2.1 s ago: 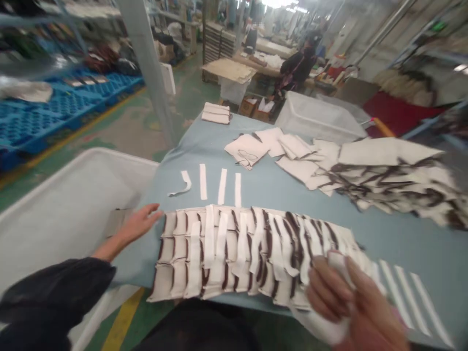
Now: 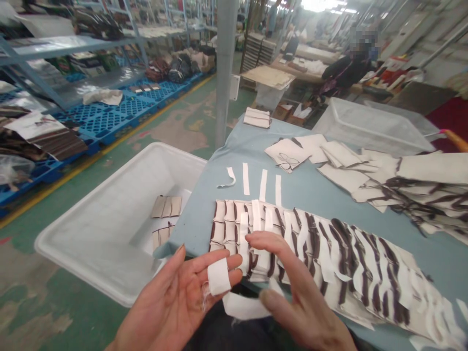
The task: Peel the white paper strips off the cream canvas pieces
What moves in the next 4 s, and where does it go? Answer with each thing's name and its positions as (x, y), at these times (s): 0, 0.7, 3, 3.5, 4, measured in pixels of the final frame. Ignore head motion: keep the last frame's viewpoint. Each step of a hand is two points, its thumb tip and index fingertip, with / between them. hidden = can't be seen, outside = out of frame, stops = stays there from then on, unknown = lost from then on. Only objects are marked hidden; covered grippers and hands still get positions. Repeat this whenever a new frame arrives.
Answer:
white paper strip: (230, 297) (220, 291) (211, 269) (214, 277) (201, 268)
cream canvas pouch with brown lining: (218, 226) (218, 226) (218, 231) (214, 234) (186, 230)
left hand: (193, 246)/(228, 254) (211, 273)/(223, 266) (216, 226)/(213, 225) (213, 224)/(211, 225) (174, 216)/(171, 218)
right hand: (260, 285)/(252, 249) (253, 274)/(251, 276) (217, 272)/(214, 267) (225, 261)/(224, 256) (222, 257)/(223, 257)

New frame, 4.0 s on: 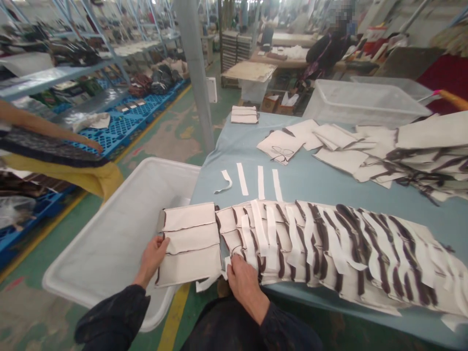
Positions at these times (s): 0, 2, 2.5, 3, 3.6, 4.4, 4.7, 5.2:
white paper strip: (210, 282) hidden hidden outside outside outside outside outside
cream canvas pouch with brown lining: (189, 244) hidden hidden outside (256, 350) outside outside outside

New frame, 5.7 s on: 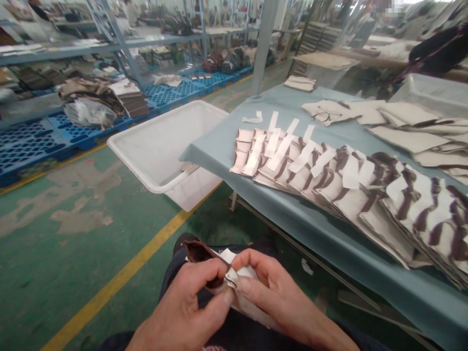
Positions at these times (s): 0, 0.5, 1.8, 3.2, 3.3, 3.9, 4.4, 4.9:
white paper strip: (241, 267) (247, 264) (258, 281) (254, 276) (253, 276) (257, 274) (255, 272) (258, 278)
left hand: (227, 286)/(228, 301) (226, 281)/(226, 298) (231, 292)/(228, 307) (229, 276)/(231, 294) (229, 275)/(231, 293) (231, 284)/(237, 300) (230, 283)/(237, 299) (225, 292)/(225, 316)
right hand: (236, 283)/(231, 278) (230, 283)/(239, 277) (241, 289)/(242, 288) (239, 276)/(233, 276) (240, 275)/(233, 275) (236, 277)/(243, 284) (241, 271)/(242, 281) (242, 281)/(246, 291)

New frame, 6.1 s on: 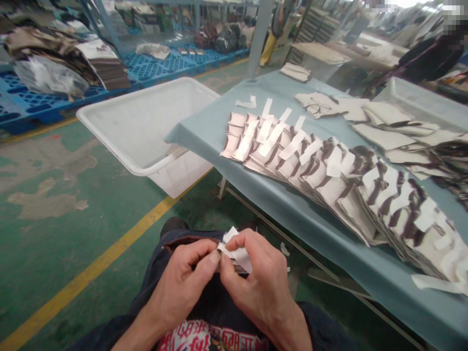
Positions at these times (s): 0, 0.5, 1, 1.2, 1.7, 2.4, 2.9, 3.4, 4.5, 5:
white paper strip: (240, 253) (240, 264) (243, 255) (240, 254) (235, 254) (237, 255) (232, 259) (234, 254) (228, 285) (242, 326)
cream canvas pouch with brown lining: (220, 256) (214, 258) (219, 260) (217, 258) (215, 259) (214, 261) (213, 258) (212, 260) (205, 278) (197, 332)
left hand: (220, 251)/(221, 274) (209, 245)/(207, 271) (215, 249)/(214, 276) (214, 249)/(213, 275) (213, 249)/(216, 271) (216, 259)/(216, 271) (215, 258)/(217, 268) (215, 256)/(218, 267) (196, 251)/(199, 266) (189, 294)/(194, 315)
right hand: (232, 254)/(230, 256) (227, 266)/(225, 262) (234, 260)/(227, 258) (231, 259)/(226, 259) (214, 268)/(225, 260) (227, 257)/(224, 264) (226, 254)/(221, 262) (218, 253)/(224, 260) (212, 277)/(215, 290) (223, 317)/(225, 333)

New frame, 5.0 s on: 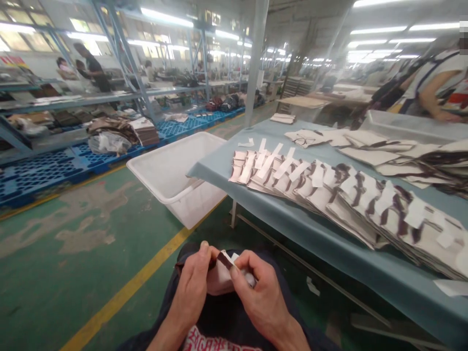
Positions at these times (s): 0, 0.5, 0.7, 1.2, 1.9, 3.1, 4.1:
white paper strip: (248, 276) (249, 258) (238, 255) (238, 246) (224, 230) (239, 242) (239, 250)
cream canvas pouch with brown lining: (219, 276) (236, 273) (227, 263) (218, 244) (212, 239) (220, 250) (218, 256)
left hand: (214, 247)/(217, 272) (236, 253)/(232, 268) (233, 247)/(232, 266) (226, 235)/(226, 254) (225, 233)/(226, 253) (222, 239)/(228, 254) (212, 234)/(225, 251)
right hand: (235, 269)/(237, 281) (255, 261)/(248, 262) (243, 256)/(238, 245) (230, 241)/(229, 247) (230, 234)/(225, 239) (233, 238)/(236, 252) (229, 245)/(230, 253)

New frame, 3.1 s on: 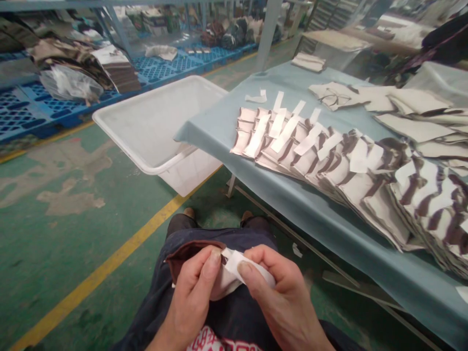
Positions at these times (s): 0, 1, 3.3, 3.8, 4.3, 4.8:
white paper strip: (246, 266) (242, 263) (217, 245) (240, 289) (234, 318) (226, 315)
cream canvas pouch with brown lining: (216, 272) (211, 273) (200, 265) (209, 254) (237, 268) (232, 273)
left hand: (218, 251)/(225, 266) (203, 245)/(221, 258) (226, 268)/(230, 285) (221, 254)/(225, 264) (213, 269)/(218, 276) (218, 266)/(214, 276)
right hand: (237, 262)/(240, 281) (228, 255)/(229, 266) (229, 258)/(226, 246) (237, 244)/(232, 223) (226, 271)/(244, 273) (222, 268)/(232, 278)

